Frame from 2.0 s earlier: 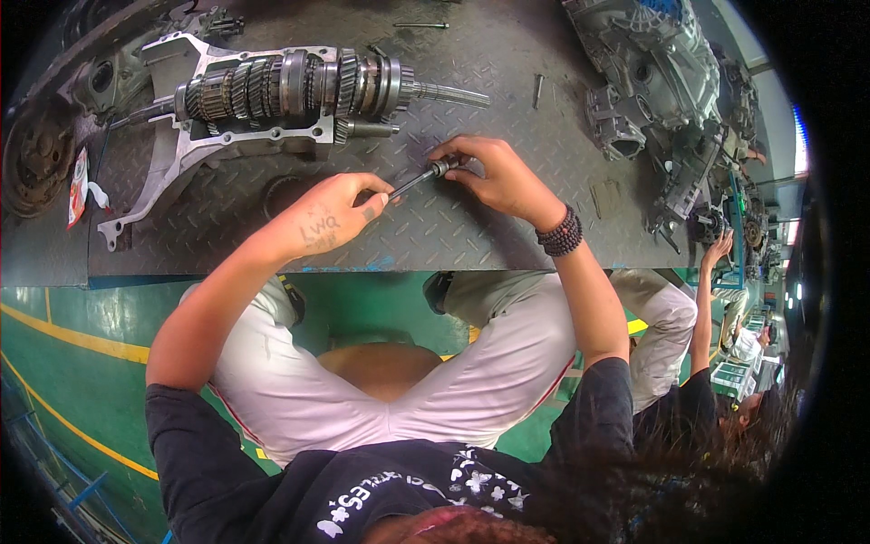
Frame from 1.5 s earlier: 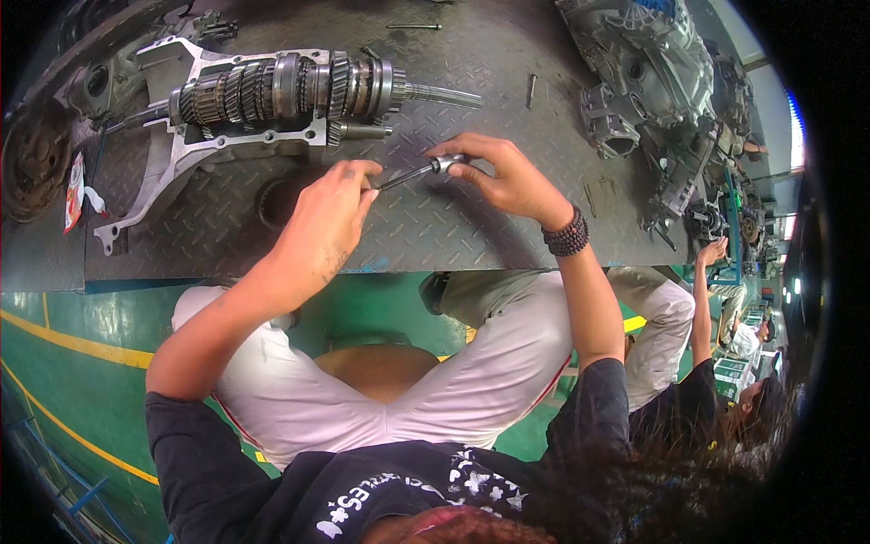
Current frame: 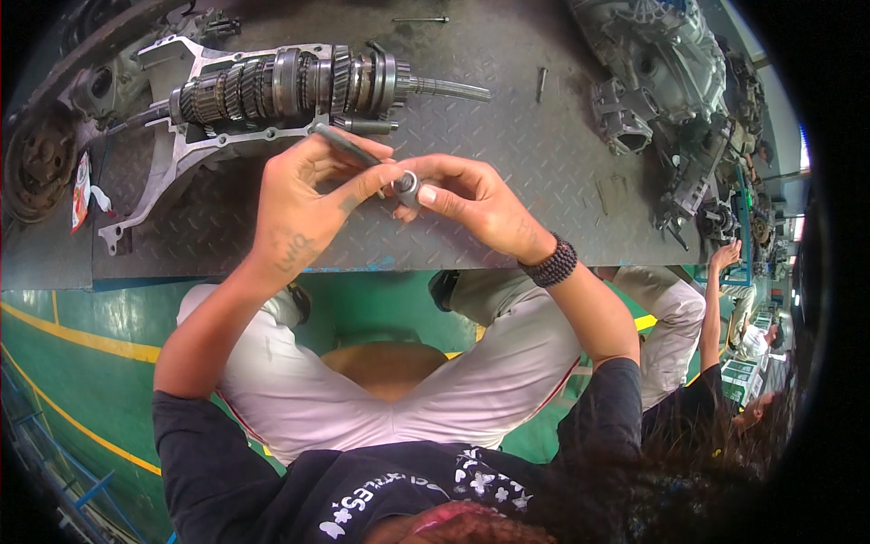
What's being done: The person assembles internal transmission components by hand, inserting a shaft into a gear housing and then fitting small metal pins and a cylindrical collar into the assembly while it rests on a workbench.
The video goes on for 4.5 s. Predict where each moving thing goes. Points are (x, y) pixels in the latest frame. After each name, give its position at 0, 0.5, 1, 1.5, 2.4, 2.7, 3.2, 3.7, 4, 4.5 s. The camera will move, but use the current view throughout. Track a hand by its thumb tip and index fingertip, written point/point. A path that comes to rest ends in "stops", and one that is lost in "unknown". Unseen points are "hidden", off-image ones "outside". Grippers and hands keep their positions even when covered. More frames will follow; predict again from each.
dark steel extension bar: (355, 151) (325, 142) (391, 201) (404, 172) (422, 168) (395, 176) (405, 160) (411, 172) (414, 179) (418, 188)
silver cylindrical socket: (406, 186) (432, 148) (414, 172) (394, 196) (369, 185) (350, 165) (351, 164) hidden hidden hidden
left hand: (389, 171)/(384, 149) (343, 122)/(361, 161) (401, 223)/(412, 188) (376, 198)/(400, 148) (356, 163)/(374, 156) (335, 152)/(343, 142) (342, 166)/(349, 146) (395, 218)/(390, 194) (420, 211)/(414, 185) (422, 202)/(412, 180)
right hand: (417, 193)/(390, 167) (453, 142)/(420, 118) (428, 179)/(406, 133) (400, 218)/(389, 180) (407, 172)/(405, 161) (415, 187)/(407, 188) (428, 160)/(420, 183) (402, 199)/(403, 186) (441, 184)/(436, 176) (441, 173)/(438, 167)

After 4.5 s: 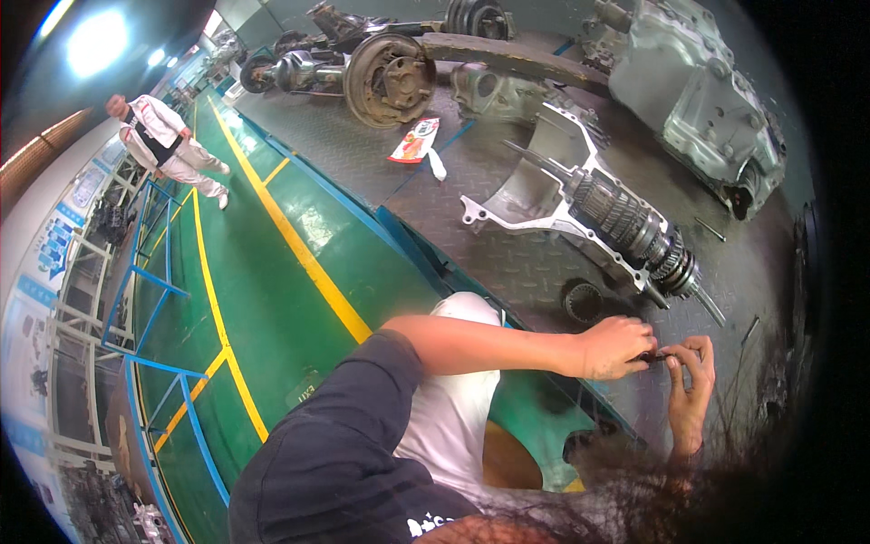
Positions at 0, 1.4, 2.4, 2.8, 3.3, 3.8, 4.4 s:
dark steel extension bar: (644, 356) (657, 361) (657, 362) (674, 363) (697, 363) (709, 351) (667, 366)
silver cylindrical socket: hidden (646, 355) (638, 350) (656, 323) (711, 330) (712, 323) (644, 356)
left hand: (640, 367)/(644, 348) (651, 370)/(656, 356) (648, 365)/(651, 348) (665, 337)/(652, 342) (652, 354)/(652, 340) (644, 370)/(650, 362) (600, 438)/(582, 436)
right hand: (671, 355)/(671, 350) (679, 354)/(684, 351) (672, 364)/(671, 360) (646, 367)/(637, 371) (700, 354)/(683, 360) (718, 349)/(703, 356) (680, 371)/(678, 382)

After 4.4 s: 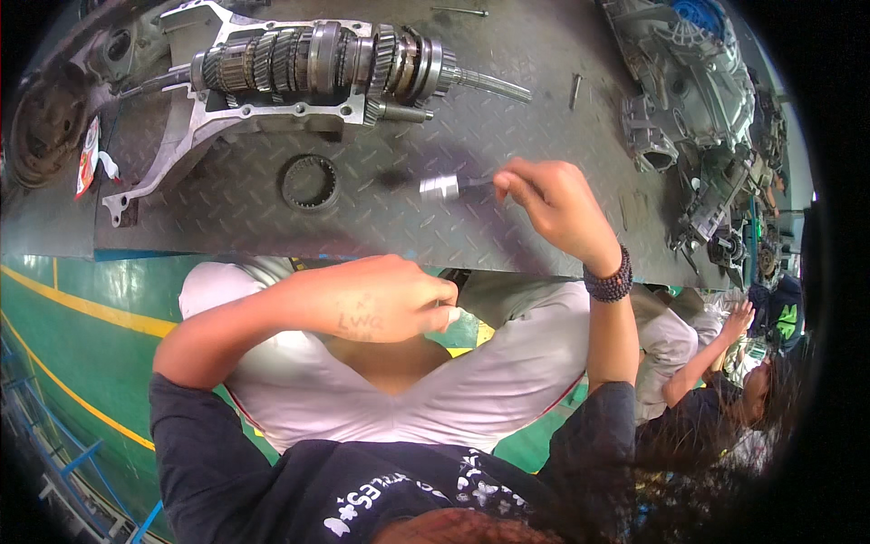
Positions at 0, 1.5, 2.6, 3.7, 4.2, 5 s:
dark steel extension bar: (478, 182) (499, 160) (442, 205) (436, 210) (427, 203) (436, 204)
silver cylindrical socket: (439, 188) (477, 170) (427, 216) (430, 219) (423, 213) (431, 216)
dark toothed metal ring: (309, 182) (314, 180) (426, 230) stops
left hand: (448, 314)/(428, 317) (334, 201)/(320, 147) (418, 253)/(445, 166) (420, 230)/(417, 201) (412, 226)/(412, 199) (421, 226)/(417, 200)
right hand: (501, 179)/(508, 190) (503, 160)/(500, 147) (451, 211)/(440, 194) (454, 223)/(440, 180) (559, 137)/(543, 126) (583, 101)/(593, 111)

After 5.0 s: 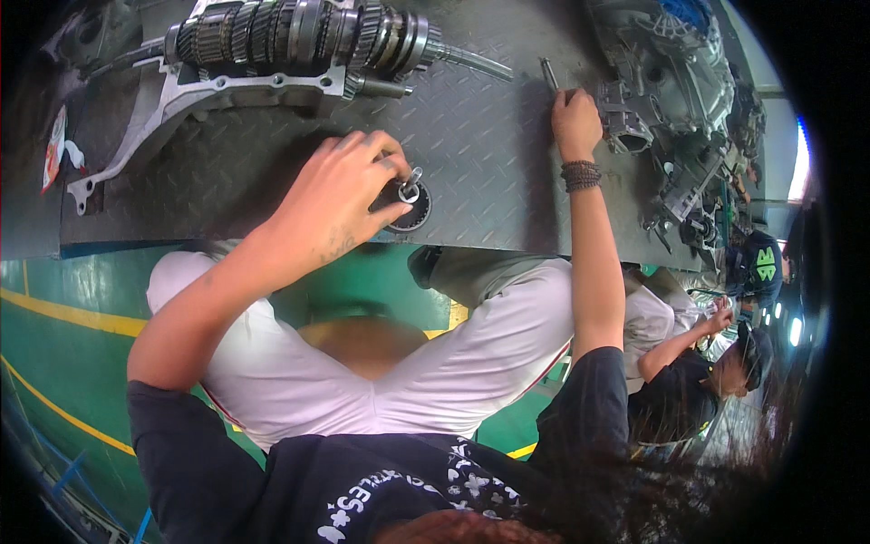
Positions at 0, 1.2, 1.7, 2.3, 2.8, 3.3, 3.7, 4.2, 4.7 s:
dark steel extension bar: (413, 181) hidden hidden hidden hidden (420, 171) (424, 173) (404, 175) (394, 183)
long steel flange bolt: (552, 79) (519, 109) (462, 158) (453, 181) (449, 199) (447, 180) (458, 171) (457, 180) (439, 197)
left hand: (397, 204)/(393, 176) (419, 173)/(407, 163) (417, 171)/(400, 157) (420, 174)/(407, 161) (423, 174)/(411, 161) (410, 164)/(412, 152) (418, 186)/(423, 164) (398, 182)/(396, 165) (369, 182)/(376, 167)
right hand: (559, 84)/(568, 94) (529, 171)/(486, 141) (441, 176)/(436, 163) (433, 192)/(446, 180) (430, 204)/(440, 188) (435, 186)/(440, 173) (445, 178)/(445, 167) (455, 183)/(454, 173) (467, 193)/(455, 186)

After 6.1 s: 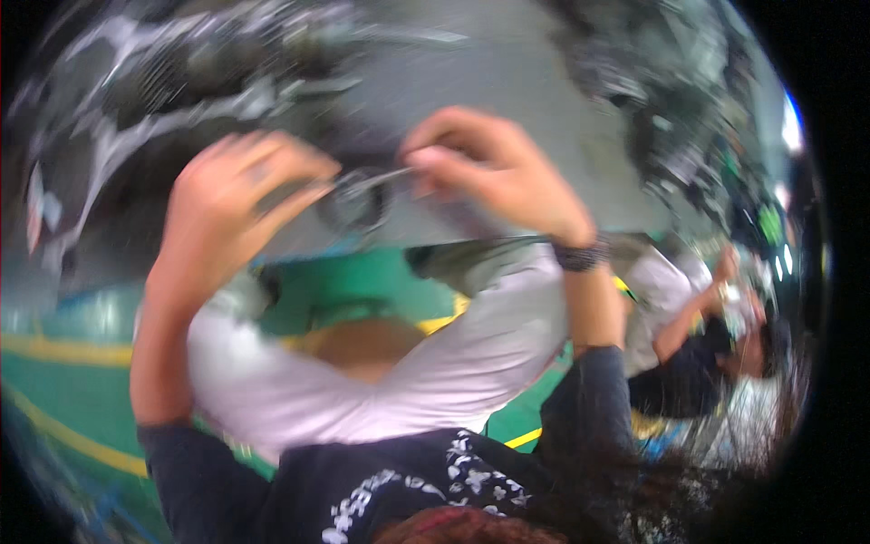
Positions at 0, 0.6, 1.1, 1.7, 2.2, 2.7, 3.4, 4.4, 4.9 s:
dark steel extension bar: (337, 182) (319, 176) (318, 179) (317, 180) (350, 174) (386, 168) hidden (355, 180) (353, 186)
long steel flange bolt: (383, 178) (383, 173) (379, 176) (376, 178) (395, 163) (410, 151) (382, 153) (379, 177) (373, 177)
left hand: (309, 189)/(309, 171) (309, 180)/(308, 165) (307, 181)/(306, 167) (308, 182)/(309, 169) (315, 184)/(321, 169) (384, 187)/(374, 167) (369, 192)/(357, 173) (344, 197)/(341, 179) (346, 200)/(337, 181)
right hand: (410, 160)/(404, 159) (372, 192)/(375, 175) (371, 195)/(373, 178) (371, 198)/(371, 180) (354, 208)/(344, 180) (409, 170)/(409, 156) (391, 177)/(388, 155) (388, 194)/(389, 173) (386, 193)/(385, 173)

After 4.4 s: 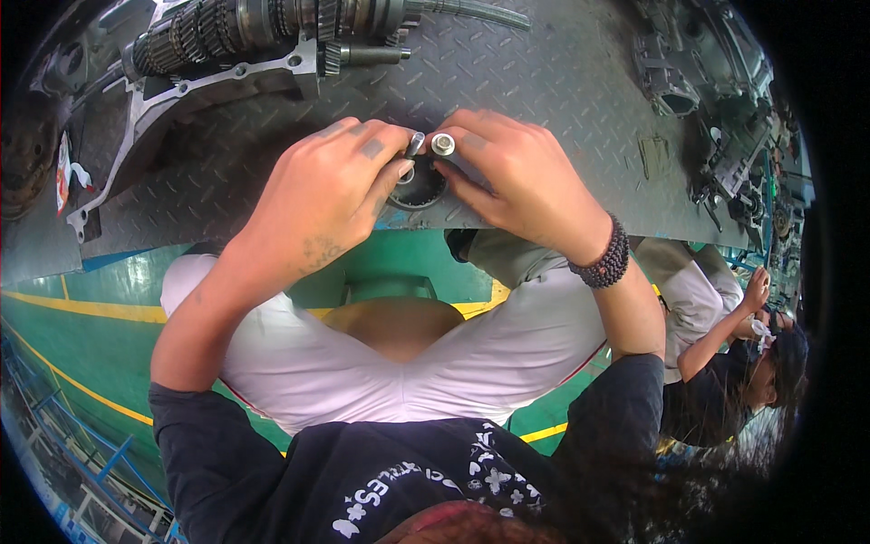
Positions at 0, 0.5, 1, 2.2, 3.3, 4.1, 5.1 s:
dark steel extension bar: (413, 147) (411, 153) (410, 150) (353, 94) (371, 126) (345, 125) (303, 130)
silver cylindrical socket: (405, 174) (406, 171) (405, 170) (421, 130) (439, 151) (413, 138) (374, 143)
long steel flange bolt: (439, 147) (433, 146) (435, 142) (446, 127) (445, 124) hidden hidden
left hand: (400, 164)/(398, 145) (402, 167)/(394, 146) (396, 161)/(400, 140) (317, 74)/(330, 57) (348, 107)/(340, 106) (324, 126)/(307, 83) (364, 110)/(375, 101)
right hand: (448, 166)/(450, 144) (446, 165)/(446, 143) (444, 161)/(451, 142) (450, 155)/(453, 137) (458, 158)/(448, 125) (434, 166)/(440, 144) (407, 171)/(407, 150)

